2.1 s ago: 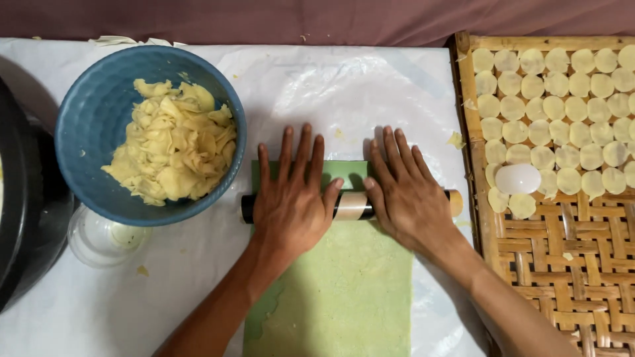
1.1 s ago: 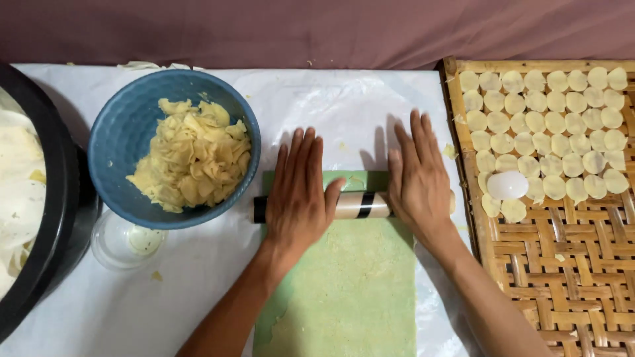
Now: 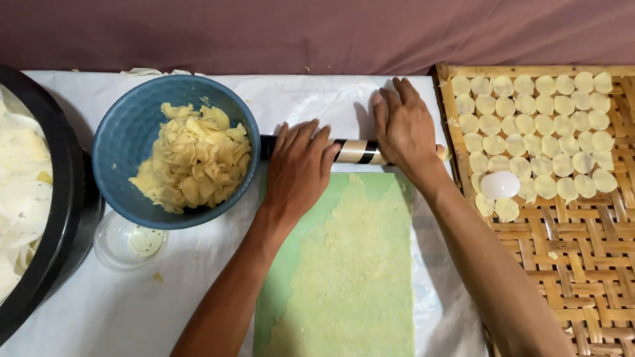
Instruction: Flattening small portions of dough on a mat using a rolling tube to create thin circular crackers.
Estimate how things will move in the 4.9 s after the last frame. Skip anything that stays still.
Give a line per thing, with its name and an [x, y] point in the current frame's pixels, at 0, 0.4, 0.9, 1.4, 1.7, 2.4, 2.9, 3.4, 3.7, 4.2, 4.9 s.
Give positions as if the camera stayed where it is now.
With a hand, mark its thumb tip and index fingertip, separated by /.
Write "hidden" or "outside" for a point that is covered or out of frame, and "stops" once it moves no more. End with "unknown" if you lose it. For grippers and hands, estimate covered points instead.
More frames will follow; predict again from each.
black-striped rolling tube: [349, 151] [348, 148] [355, 144] [349, 140] [346, 142] [361, 135] [363, 219] [356, 206] [352, 179] [361, 200] [351, 188]
left hand: [340, 148]/[329, 127] [306, 150]/[314, 131] [290, 141]/[297, 118] [308, 149]/[317, 124] [309, 146]/[317, 127] [336, 153]/[332, 128] [342, 240]/[333, 208] [352, 217]/[323, 178] [338, 162]/[309, 127] [358, 212]/[331, 174] [347, 209]/[329, 168]
right hand: [376, 97]/[383, 91] [312, 136]/[309, 119] [259, 145]/[261, 139] [250, 135]/[250, 135] [363, 182]/[357, 173] [386, 229]/[364, 203] [392, 209]/[390, 172] [372, 185]/[373, 144] [359, 142]/[367, 105] [379, 187]/[385, 149] [365, 163]/[375, 123]

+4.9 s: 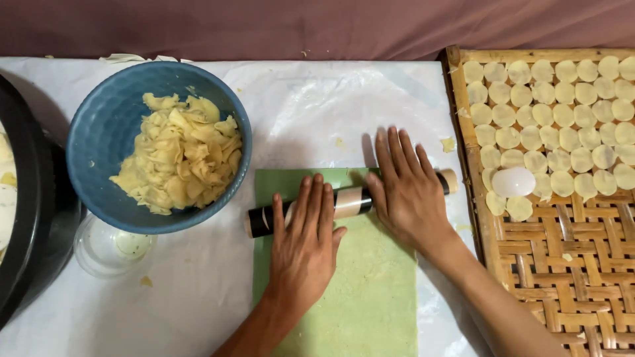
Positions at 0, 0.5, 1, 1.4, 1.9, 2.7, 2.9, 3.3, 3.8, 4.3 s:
black-striped rolling tube: [351, 202] [350, 191] [358, 161] [346, 155] [349, 158] [353, 156] [350, 154] [360, 155] [371, 151] [402, 189]
small portion of dough: hidden hidden hidden hidden hidden [255, 133] [355, 123] [383, 197] [380, 205] [384, 196]
left hand: [347, 225]/[327, 181] [349, 184]/[323, 143] [359, 140]/[329, 105] [303, 170]/[305, 143] [295, 166]/[297, 151] [304, 167]/[301, 145] [303, 167]/[306, 141] [313, 167]/[316, 142] [337, 165]/[342, 139] [364, 203]/[371, 170]
right hand: [367, 176]/[379, 132] [363, 144]/[379, 109] [375, 96]/[393, 82] [375, 72]/[364, 69] [266, 152]/[271, 151] [253, 140]/[248, 127] [353, 130]/[346, 117] [398, 215]/[387, 196] [402, 221]/[392, 213] [435, 251]/[411, 225]

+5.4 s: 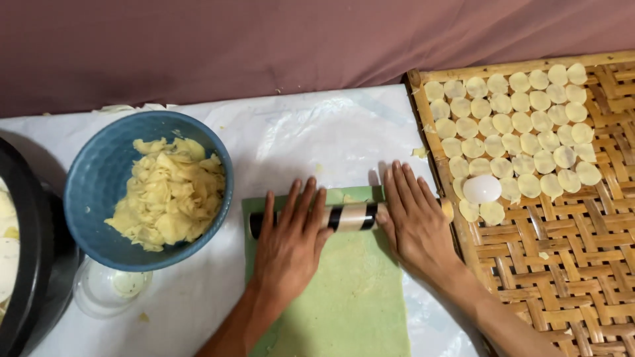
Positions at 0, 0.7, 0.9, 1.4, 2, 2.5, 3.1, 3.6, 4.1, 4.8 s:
black-striped rolling tube: [350, 217] [342, 219] [340, 213] [342, 212] [343, 235] [342, 226] [338, 233] [341, 225] [342, 194] [346, 211]
left hand: [332, 224]/[323, 188] [332, 205]/[324, 172] [328, 191]/[319, 153] [336, 189]/[317, 150] [331, 248]/[328, 216] [339, 224]/[320, 186] [340, 228]/[314, 190] [343, 207]/[318, 165] [343, 140]/[316, 105] [353, 229]/[341, 192]
right hand: [377, 211]/[386, 170] [369, 208]/[377, 170] [367, 191]/[374, 156] [366, 190]/[377, 150] [389, 250]/[394, 219] [375, 226]/[384, 186] [368, 226]/[378, 188] [369, 202]/[375, 164] [376, 145]/[387, 116] [373, 218]/[384, 181]

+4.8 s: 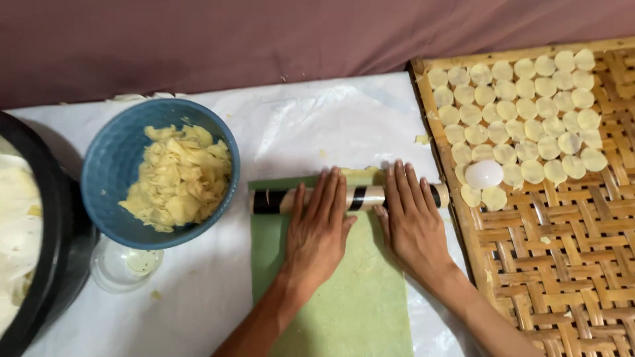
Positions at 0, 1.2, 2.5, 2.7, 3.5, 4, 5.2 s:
black-striped rolling tube: [349, 198] [344, 142] [337, 142] [337, 140] [341, 139] [347, 147] [347, 204]
small portion of dough: [359, 175] [359, 175] [349, 172] [345, 170] [408, 204] [388, 187] [388, 187]
left hand: [356, 216]/[344, 179] [328, 106]/[314, 120] [322, 105]/[311, 120] [322, 105]/[311, 120] [328, 105]/[314, 117] [345, 161]/[333, 138] [358, 204]/[342, 165]
right hand: [375, 205]/[387, 169] [388, 156]/[399, 161] [361, 173]/[361, 178] [353, 168]/[352, 174] [412, 201]/[411, 191] [418, 200]/[416, 188] [400, 189]/[408, 151]

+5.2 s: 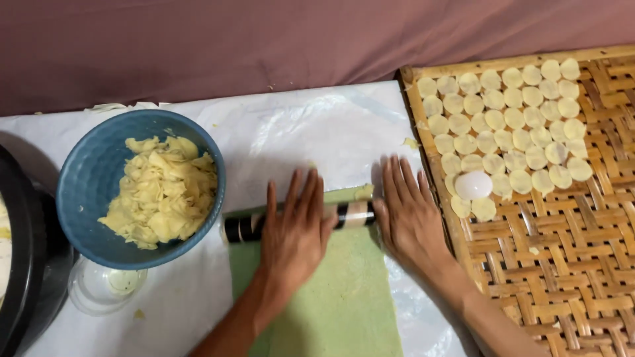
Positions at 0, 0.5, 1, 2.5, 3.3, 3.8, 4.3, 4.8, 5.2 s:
black-striped rolling tube: [325, 217] [319, 230] [316, 188] [320, 159] [317, 154] [319, 154] [320, 151] stops
thin dough scraps: hidden hidden hidden [348, 175] [310, 186] [323, 179] [347, 172] [334, 182] [322, 192]
left hand: [337, 216]/[320, 176] [336, 230]/[315, 190] [321, 149]/[295, 110] [286, 116]/[282, 143] [279, 115]/[281, 132] [279, 115]/[281, 133] [280, 113]/[282, 130] stops
right hand: [379, 200]/[386, 162] [367, 216]/[379, 175] [357, 133]/[372, 97] [378, 156]/[386, 165] [315, 186]/[316, 195] [327, 177]/[335, 191] [357, 179]/[357, 166] [351, 168]/[349, 162] [334, 183]/[326, 181]

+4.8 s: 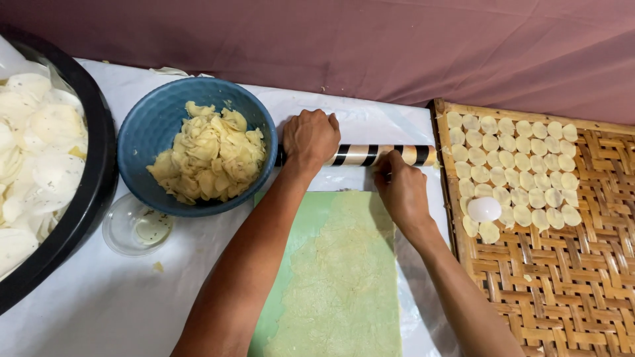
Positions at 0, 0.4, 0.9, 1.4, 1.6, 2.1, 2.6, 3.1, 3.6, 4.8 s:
black-striped rolling tube: [353, 155] [354, 154] [354, 157] [354, 156] [350, 151] [353, 135] [422, 96] [226, 260] [236, 266] [289, 232]
green mat with flattened dough: [324, 287] [324, 287] [324, 287] [324, 287] [324, 287] [324, 287] [324, 287] [324, 287] [325, 287] [369, 262]
thin dough scraps: [367, 180] [359, 184] [347, 189] [356, 171] [382, 160] [382, 160] [425, 180] [403, 217] hidden [421, 205]
left hand: [330, 115]/[323, 132] [332, 115]/[324, 130] [333, 115]/[325, 130] [339, 112]/[327, 132] [354, 129]/[332, 136] [355, 149]/[360, 128] [395, 141]/[396, 103] [241, 291]/[221, 287] [252, 290]/[232, 291] [311, 245]/[298, 232]
right hand: [377, 176]/[377, 170] [364, 182]/[355, 180] [344, 183]/[347, 195] [358, 184]/[358, 171] [410, 163]/[400, 158] [384, 161]/[395, 153] [424, 166]/[415, 165] [403, 220]/[395, 212] [407, 226]/[400, 222] [426, 201]/[415, 198]

